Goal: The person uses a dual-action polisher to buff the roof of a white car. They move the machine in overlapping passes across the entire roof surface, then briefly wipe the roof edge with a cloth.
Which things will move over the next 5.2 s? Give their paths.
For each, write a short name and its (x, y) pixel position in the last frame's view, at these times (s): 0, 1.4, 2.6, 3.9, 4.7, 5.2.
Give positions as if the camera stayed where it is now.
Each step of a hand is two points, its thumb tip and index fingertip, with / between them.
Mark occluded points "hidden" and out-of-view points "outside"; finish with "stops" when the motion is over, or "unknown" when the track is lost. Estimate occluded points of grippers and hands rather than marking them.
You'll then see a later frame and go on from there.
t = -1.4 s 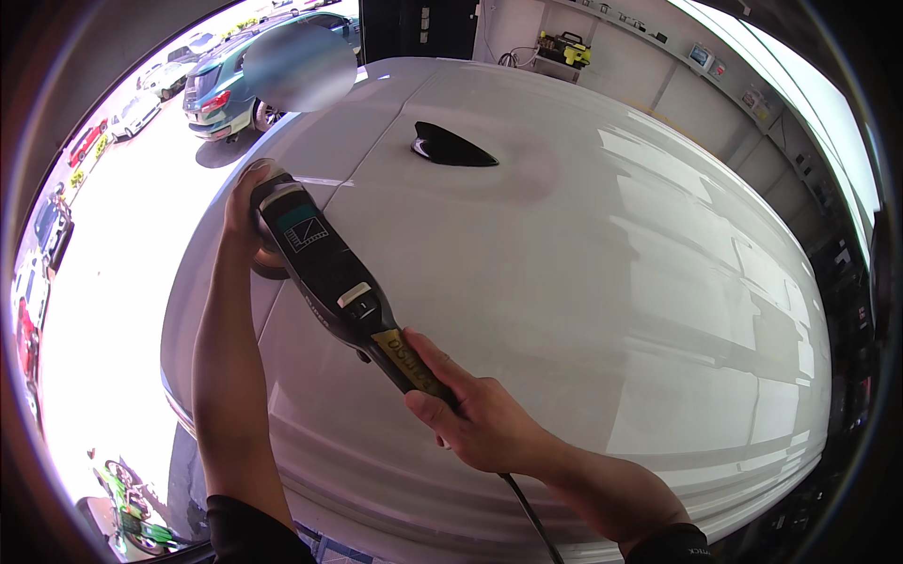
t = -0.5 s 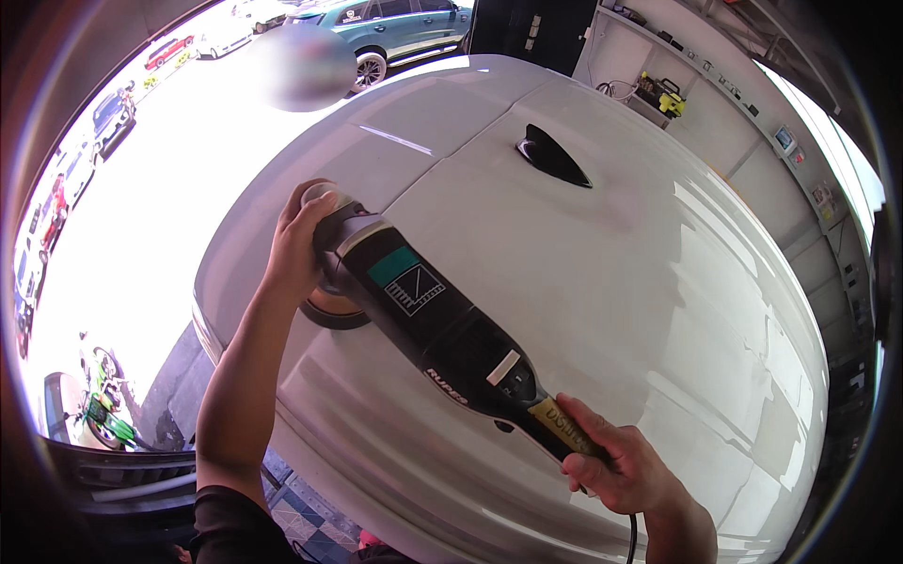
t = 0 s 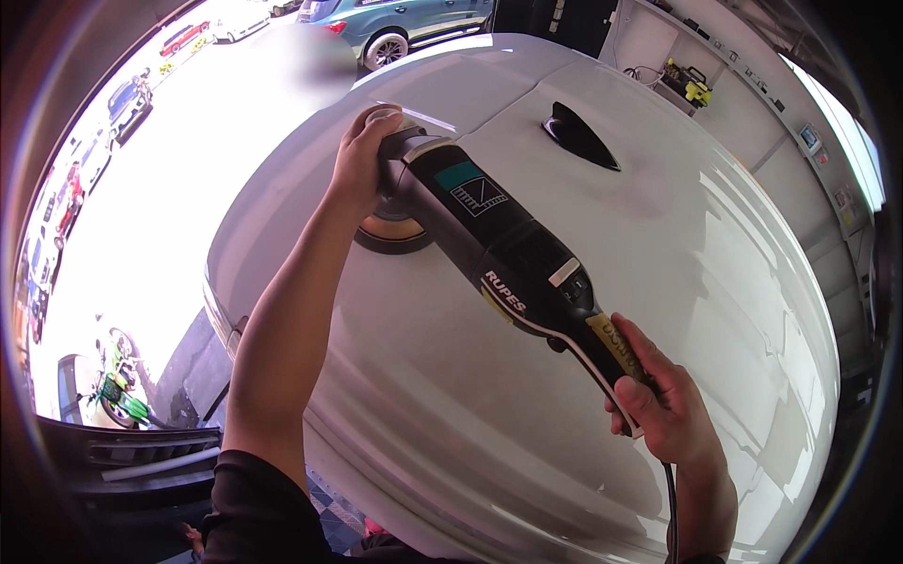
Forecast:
black Rupes polisher: (494, 247) (566, 222) (504, 236) (530, 319) (593, 258) (599, 413)
left hand: (390, 114)/(398, 107) (461, 103)/(462, 98) (382, 120)/(387, 111) (392, 194)/(394, 177) (490, 137)/(490, 130) (487, 299)/(482, 271)
right hand: (614, 379)/(612, 322) (695, 328)/(679, 287) (629, 360)/(629, 298) (656, 444)/(656, 385) (691, 400)/(695, 344) (678, 512)/(687, 465)

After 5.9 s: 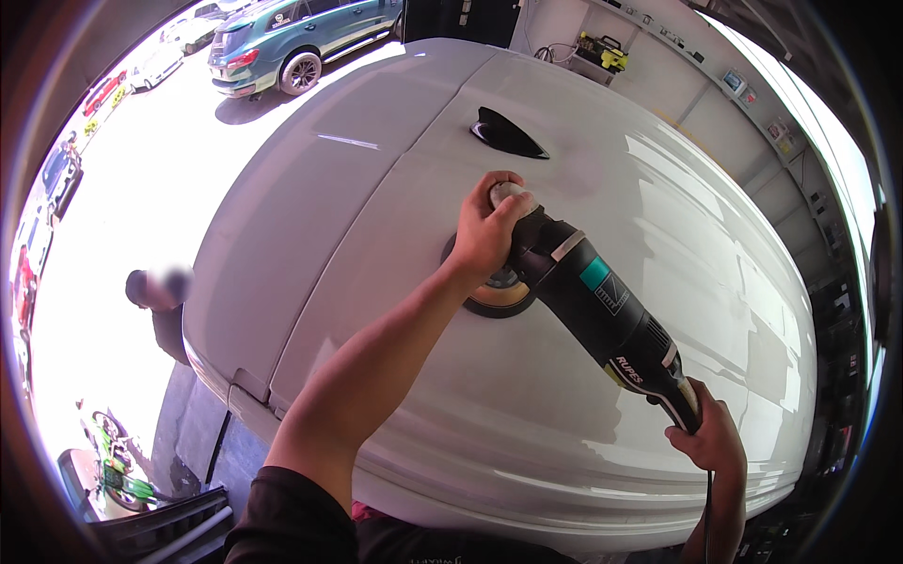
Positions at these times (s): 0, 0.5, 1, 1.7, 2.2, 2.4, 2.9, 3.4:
black Rupes polisher: (595, 303) (530, 343) (455, 177) (485, 133) (509, 132) (513, 133) (506, 131) (508, 126)
left hand: (525, 197)/(522, 185) (457, 221)/(459, 207) (377, 96)/(381, 93) (426, 66)/(421, 69) (465, 66)/(450, 62) (471, 66)/(457, 60) (461, 66)/(448, 60) (465, 60)/(455, 54)
right hand: (669, 434)/(680, 382) (604, 482)/(624, 427) (552, 280)/(558, 215) (553, 180)/(559, 166) (562, 189)/(570, 173) (565, 190)/(573, 175) (560, 191)/(569, 173) (556, 184)/(565, 169)

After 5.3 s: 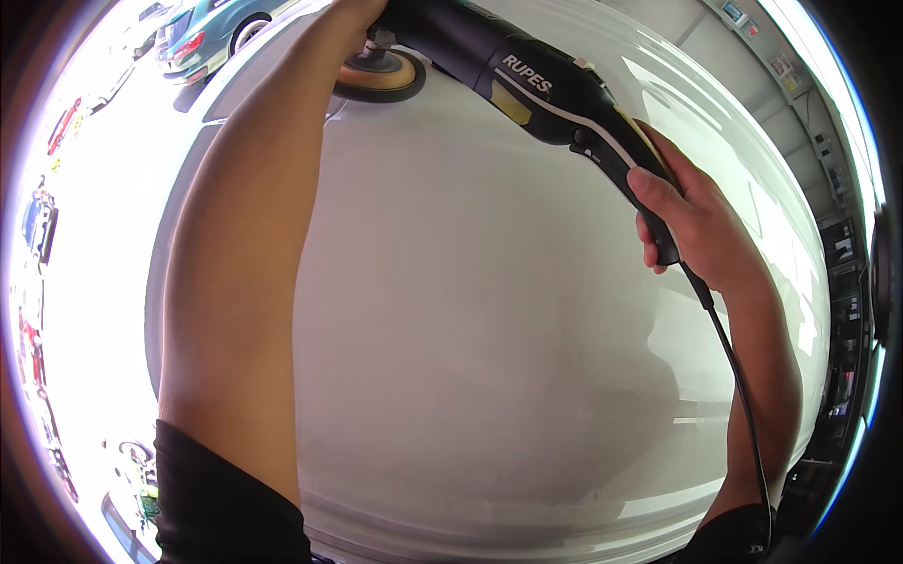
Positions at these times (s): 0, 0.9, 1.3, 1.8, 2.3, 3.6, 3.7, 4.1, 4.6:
black Rupes polisher: (522, 78) (617, 127) (645, 135) (555, 92) (721, 152) (613, 97) (583, 79) (657, 108) (589, 82)
left hand: outside (443, 5)/(453, 23) (510, 13)/(524, 37) outside/(403, 14) (591, 27)/(595, 44) outside/(470, 10) outside/(447, 5) (497, 2)/(512, 13) outside/(450, 4)
right hand: (626, 170)/(618, 140) (751, 222)/(725, 193) (766, 236)/(744, 218) (705, 172)/(684, 160) (811, 247)/(793, 226) (748, 177)/(730, 150) (729, 163)/(711, 136) (785, 183)/(772, 151) (730, 159)/(712, 137)

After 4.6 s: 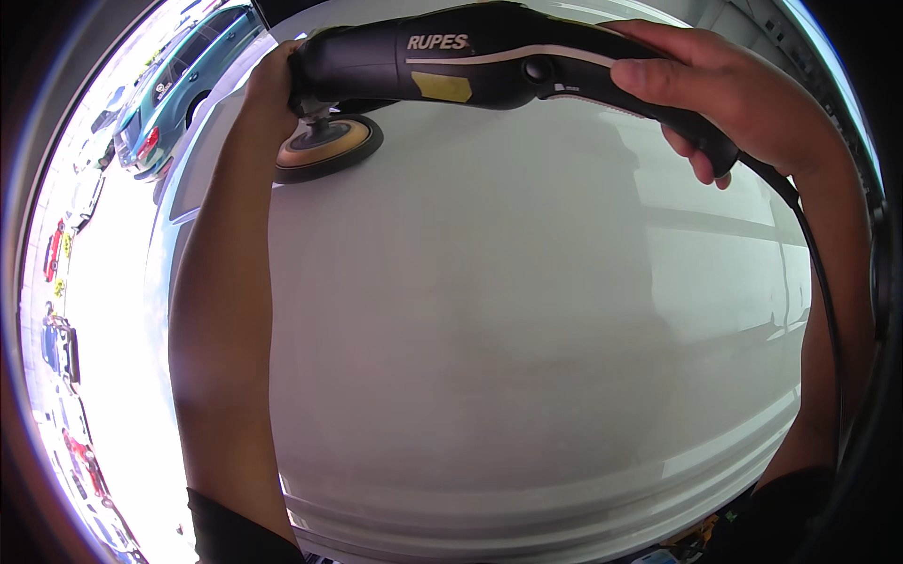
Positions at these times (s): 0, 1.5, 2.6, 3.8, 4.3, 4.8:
black Rupes polisher: (451, 59) (642, 64) (626, 91) (390, 266) (474, 266) (303, 402)
left hand: (299, 41)/(316, 43) outside/(484, 6) (439, 2)/(455, 16) (284, 115)/(294, 92) (367, 84)/(372, 61) (181, 237)/(203, 204)
right hand: (609, 67)/(603, 52) (789, 137)/(770, 118) (768, 167)/(745, 141) (555, 490)/(578, 376) (598, 516)/(639, 400) outside/(493, 469)

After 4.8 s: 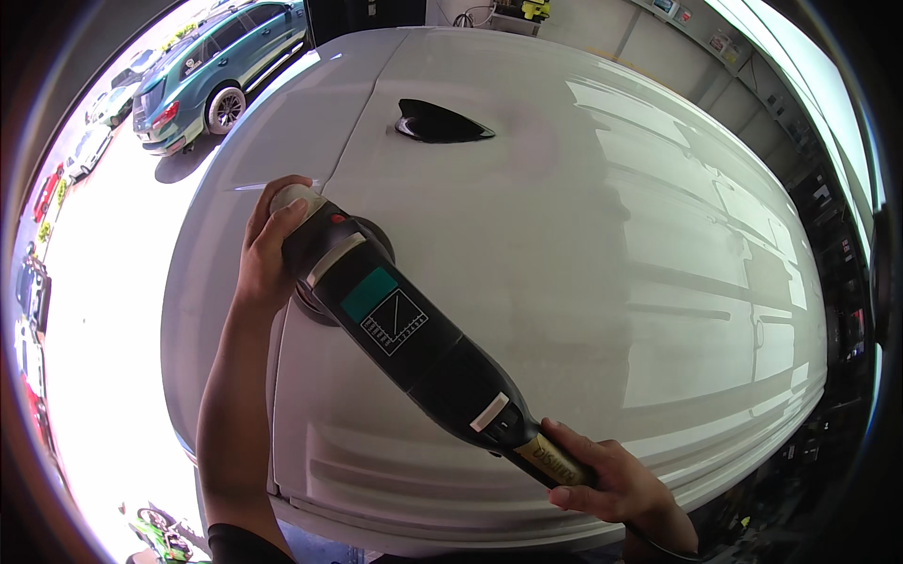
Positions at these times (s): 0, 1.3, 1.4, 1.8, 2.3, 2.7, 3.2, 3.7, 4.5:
black Rupes polisher: (412, 347) (626, 273) (587, 281) (383, 428) (420, 259) (429, 335) (435, 456) (407, 474) (654, 347)
left hand: (296, 197)/(310, 178) (565, 124)/(564, 117) (509, 123)/(510, 114) (238, 299)/(249, 273) (297, 146)/(306, 135) (288, 213)/(297, 198) (283, 331)/(289, 305) (256, 357)/(261, 331) (610, 192)/(611, 185)
right hand: (546, 495)/(543, 411) (695, 428)/(687, 371) (673, 441)/(663, 373) (566, 522)/(548, 448) (581, 373)/(561, 308) (600, 447)/(579, 377) (571, 545)/(563, 481) (554, 554)/(543, 491) (693, 481)/(685, 427)

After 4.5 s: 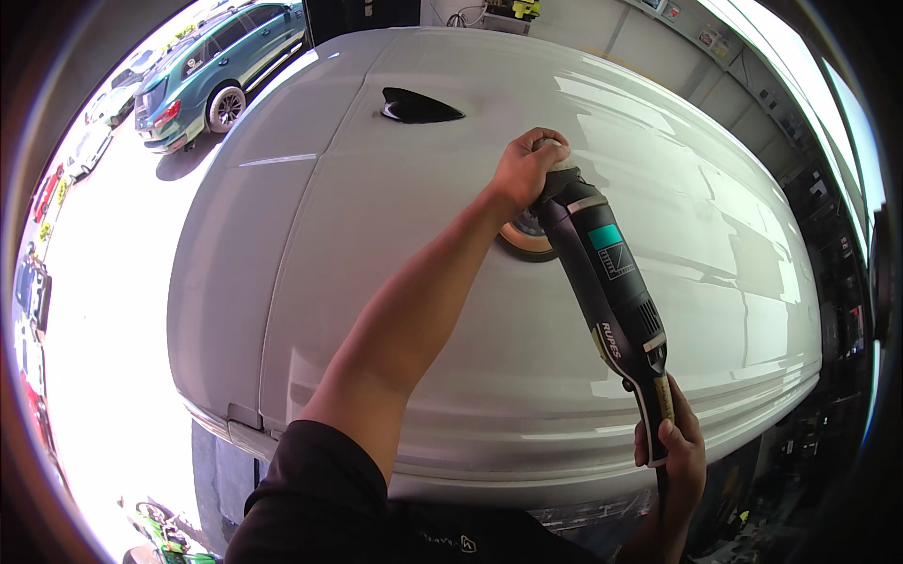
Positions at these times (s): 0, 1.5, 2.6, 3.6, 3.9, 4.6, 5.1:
black Rupes polisher: (610, 282) (615, 220) (552, 236) (457, 245) (525, 144) (407, 122) (576, 139)
left hand: (559, 146)/(563, 143) (553, 87)/(558, 93) (489, 92)/(491, 93) (346, 134)/(353, 131) (436, 65)/(440, 67) (321, 65)/(322, 75) (497, 58)/(479, 58)
right hand: (664, 422)/(656, 374) (684, 373)/(667, 325) (604, 404)/(616, 331) (582, 382)/(577, 297) (623, 226)/(625, 186) (483, 138)/(488, 132) (650, 201)/(653, 183)

